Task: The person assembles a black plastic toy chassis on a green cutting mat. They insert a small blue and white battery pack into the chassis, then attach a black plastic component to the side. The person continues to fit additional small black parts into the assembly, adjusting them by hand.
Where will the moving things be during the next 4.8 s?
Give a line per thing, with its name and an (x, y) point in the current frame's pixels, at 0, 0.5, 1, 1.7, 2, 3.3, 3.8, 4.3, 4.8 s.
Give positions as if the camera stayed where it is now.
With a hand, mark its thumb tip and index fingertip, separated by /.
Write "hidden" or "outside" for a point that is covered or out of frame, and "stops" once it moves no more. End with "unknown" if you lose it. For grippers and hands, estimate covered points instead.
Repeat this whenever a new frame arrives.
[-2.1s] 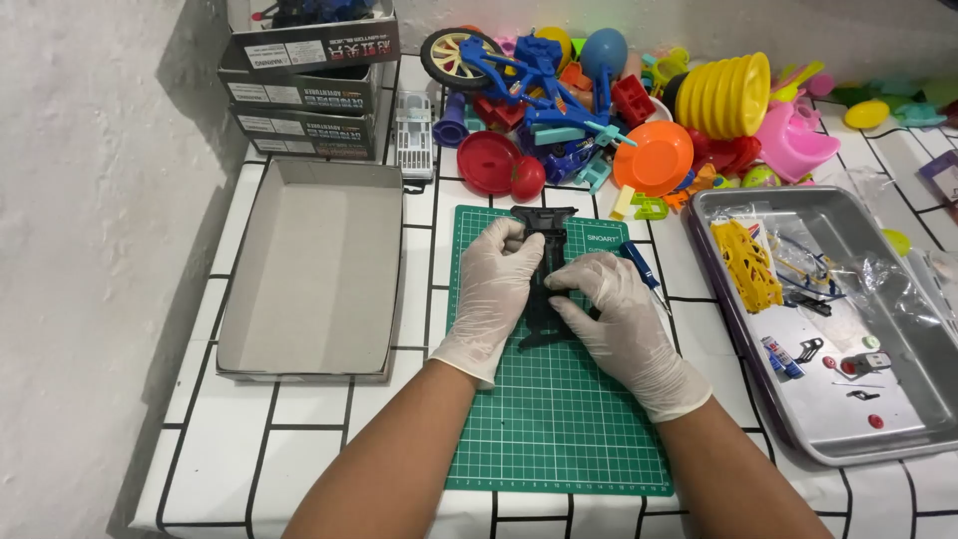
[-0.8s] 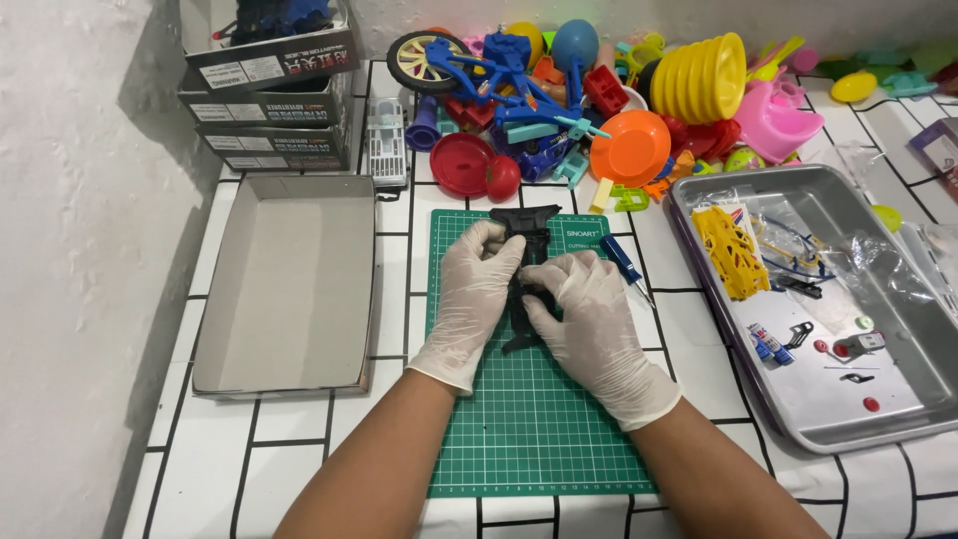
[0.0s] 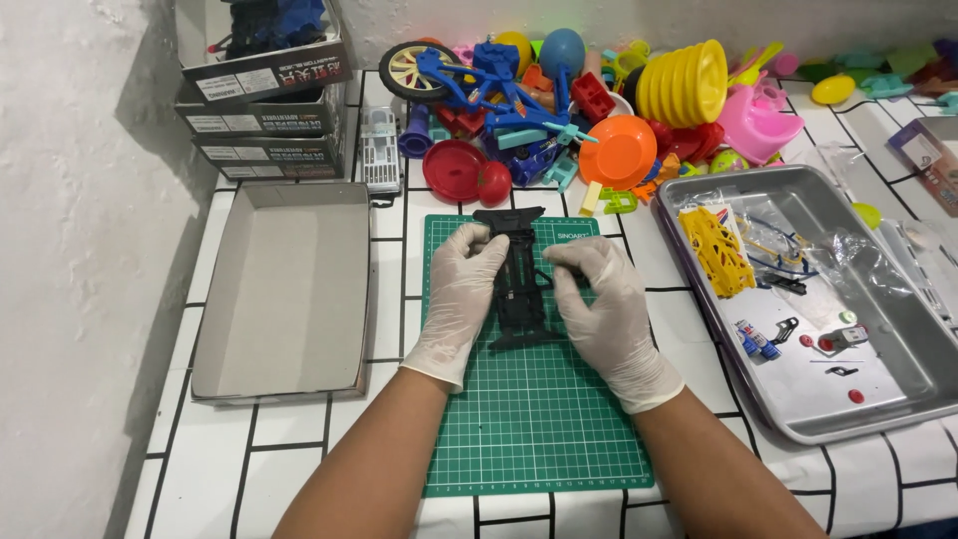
small metal contact clip: hidden hidden hidden hidden hidden (700, 307) (552, 255) (530, 299) (520, 297)
right hand: (559, 266)/(544, 257) (603, 246)/(601, 266) (599, 236)/(598, 241) (680, 303)/(675, 279) (853, 342)/(856, 323) (718, 305)/(715, 295) (549, 257)/(549, 244) (537, 303)/(540, 299) (532, 300)/(537, 300)

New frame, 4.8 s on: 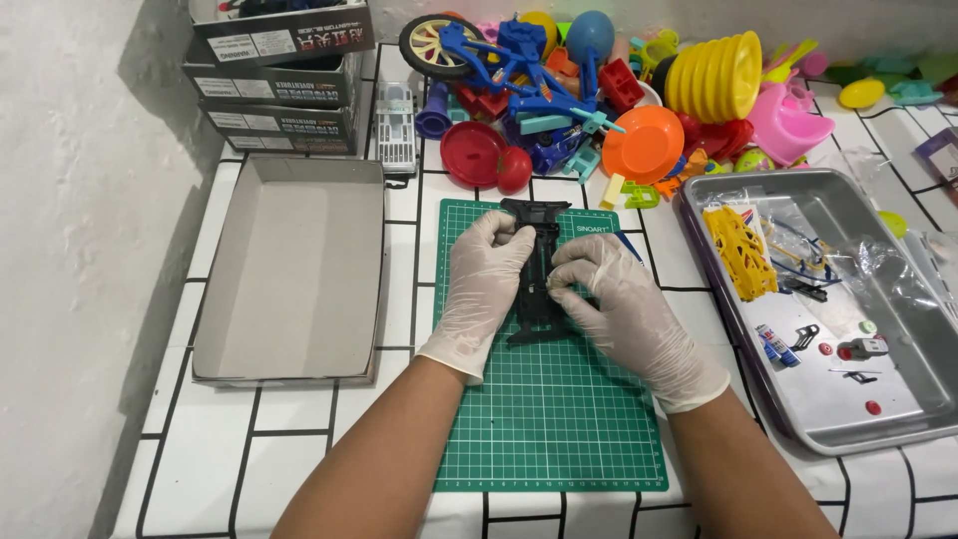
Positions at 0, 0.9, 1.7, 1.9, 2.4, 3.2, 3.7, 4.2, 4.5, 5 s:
small metal contact clip: (539, 289) hidden (537, 289) (536, 287) (544, 308) stops
right hand: (552, 293)/(557, 292) (554, 303)/(556, 300) (554, 302)/(554, 295) (552, 299)/(553, 294) (547, 299)/(568, 219) (570, 260)/(570, 228) (602, 236)/(599, 233) (711, 275)/(704, 268) (884, 325)/(863, 311) (884, 340)/(863, 332)

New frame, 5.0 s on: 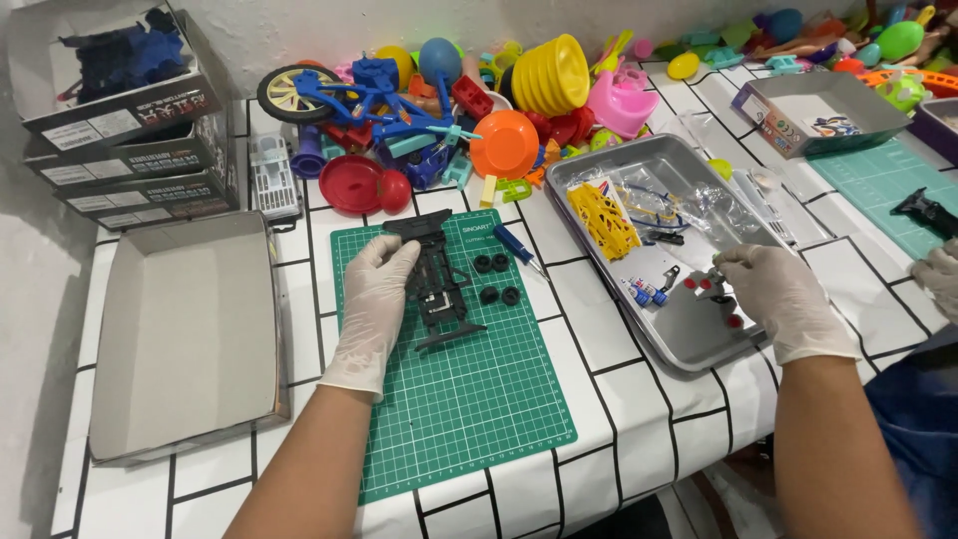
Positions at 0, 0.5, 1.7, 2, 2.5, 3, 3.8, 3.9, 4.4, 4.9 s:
black toy car chassis: (434, 281) (436, 280) (411, 299) (407, 296) (406, 298) (405, 299) (392, 291) stops
blue and white battery pack: hidden hidden hidden hidden (587, 290) (545, 304) (489, 324) stops
left hand: (417, 244)/(417, 244) (419, 243)/(418, 243) (396, 264)/(382, 261) (392, 262)/(376, 259) (394, 263)/(382, 265) (386, 260)/(367, 252) (485, 327)/(473, 321) (483, 330)/(473, 323) stops
right hand: (728, 266)/(717, 263) (723, 266)/(723, 250) (768, 274)/(754, 279) (774, 274)/(780, 289) (573, 308)/(569, 297) (495, 347)/(497, 335) (500, 334)/(481, 314) stops

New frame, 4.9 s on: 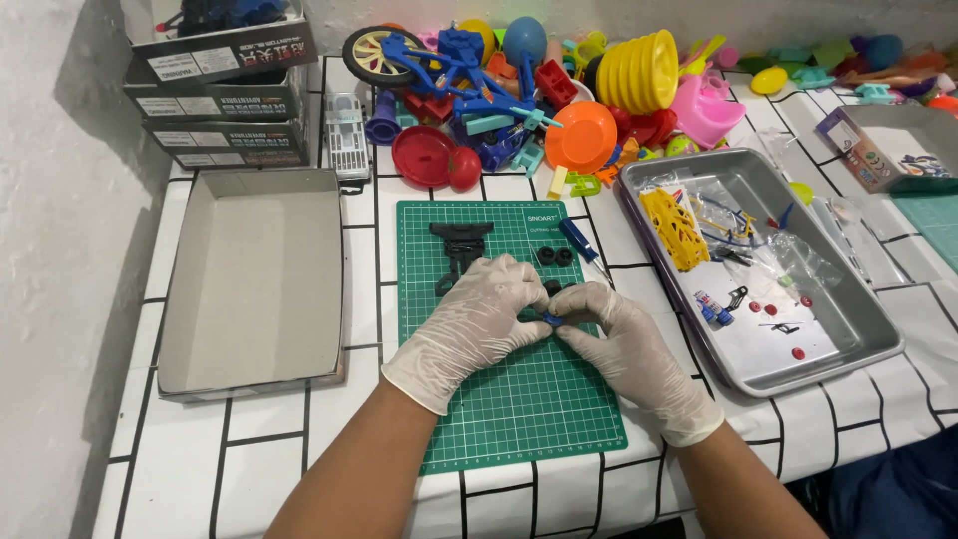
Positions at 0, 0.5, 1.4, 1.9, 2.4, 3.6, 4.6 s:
blue and white battery pack: (551, 319) (550, 320) (548, 321) (561, 296) (484, 236) (483, 244) (470, 293)
left hand: (549, 329)/(539, 321) (549, 331)/(538, 324) (551, 334)/(536, 324) (567, 311)/(557, 302) (495, 248)/(484, 240) (488, 256)/(485, 221) (463, 263)/(458, 272)
right hand: (557, 333)/(551, 309) (546, 316)/(549, 315) (544, 322)/(547, 320) (605, 287)/(576, 295) (494, 276)/(493, 204) (488, 258)/(495, 232) (476, 310)/(467, 283)

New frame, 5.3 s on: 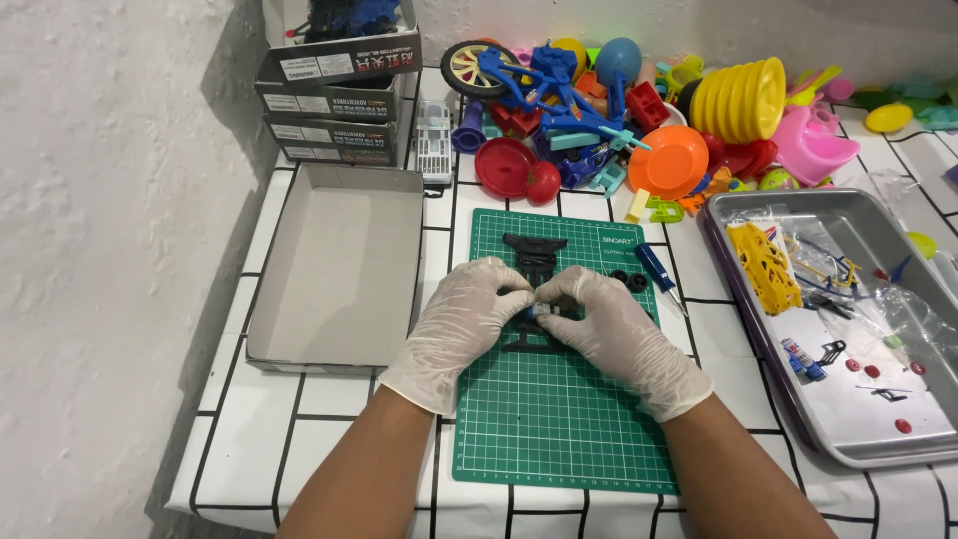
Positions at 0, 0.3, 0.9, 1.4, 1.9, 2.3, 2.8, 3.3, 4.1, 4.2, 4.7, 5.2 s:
black toy car chassis: (534, 290) (534, 290) (534, 290) (534, 290) (534, 290) (534, 290) (544, 293) (548, 275) (550, 270) (556, 272) (560, 281) (553, 273)
left hand: (532, 297)/(533, 296) (530, 301)/(534, 299) (531, 303)/(534, 299) (535, 310)/(535, 303) (540, 314)/(536, 309) (544, 315)/(537, 304) (521, 280)/(509, 290) (539, 276)/(525, 277) (547, 259)/(550, 254) (550, 260)/(553, 253) (559, 257)/(551, 250) (525, 242)/(565, 253)
right hand: (542, 324)/(533, 304) (543, 325)/(532, 304) (545, 322)/(531, 302) (551, 307)/(540, 296) (548, 311)/(544, 305) (551, 313)/(544, 307) (557, 348)/(578, 300) (561, 328)/(574, 283) (651, 237)/(643, 226) (681, 236)/(670, 225) (685, 275)/(684, 287) (886, 353)/(851, 332)

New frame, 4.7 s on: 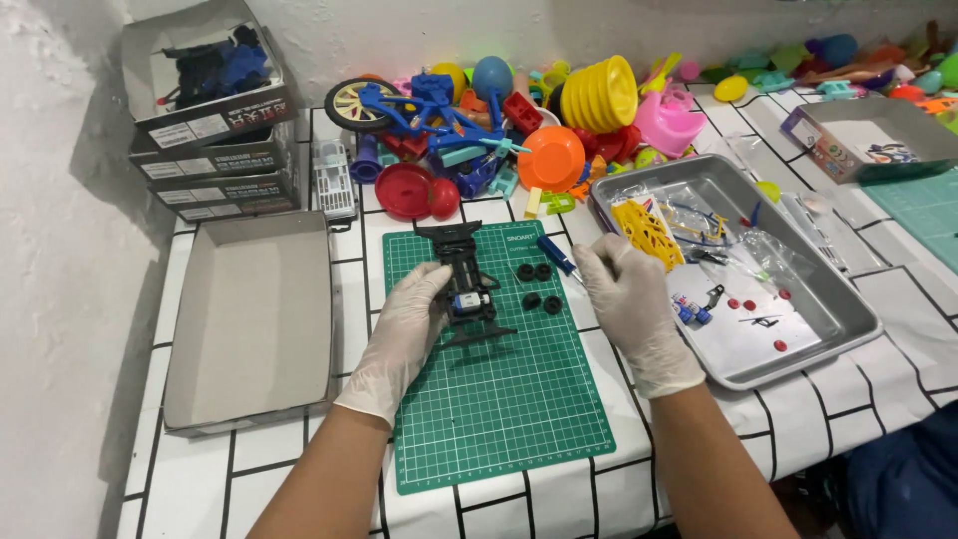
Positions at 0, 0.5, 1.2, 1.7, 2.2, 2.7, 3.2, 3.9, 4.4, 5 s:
black toy car chassis: (464, 284) (452, 278) (449, 279) (444, 284) (450, 284) stops
long black plastic component: (708, 256) (708, 256) (718, 270) (607, 251) (484, 219) (515, 219) (502, 224) (492, 234) (497, 226) (534, 219)
left hand: (460, 263)/(457, 258) (425, 256)/(464, 258) (427, 254)/(461, 247) (416, 251)/(467, 247) (430, 251)/(451, 257) (439, 256)/(455, 260) stops
right hand: (576, 256)/(579, 267) (755, 288)/(729, 275) (729, 281)/(727, 275) (617, 267)/(608, 241) (482, 247)/(475, 208) (515, 224)/(504, 208) (507, 227)/(500, 195) (499, 242)/(499, 225) (499, 237)/(492, 192) (534, 222)/(517, 186)

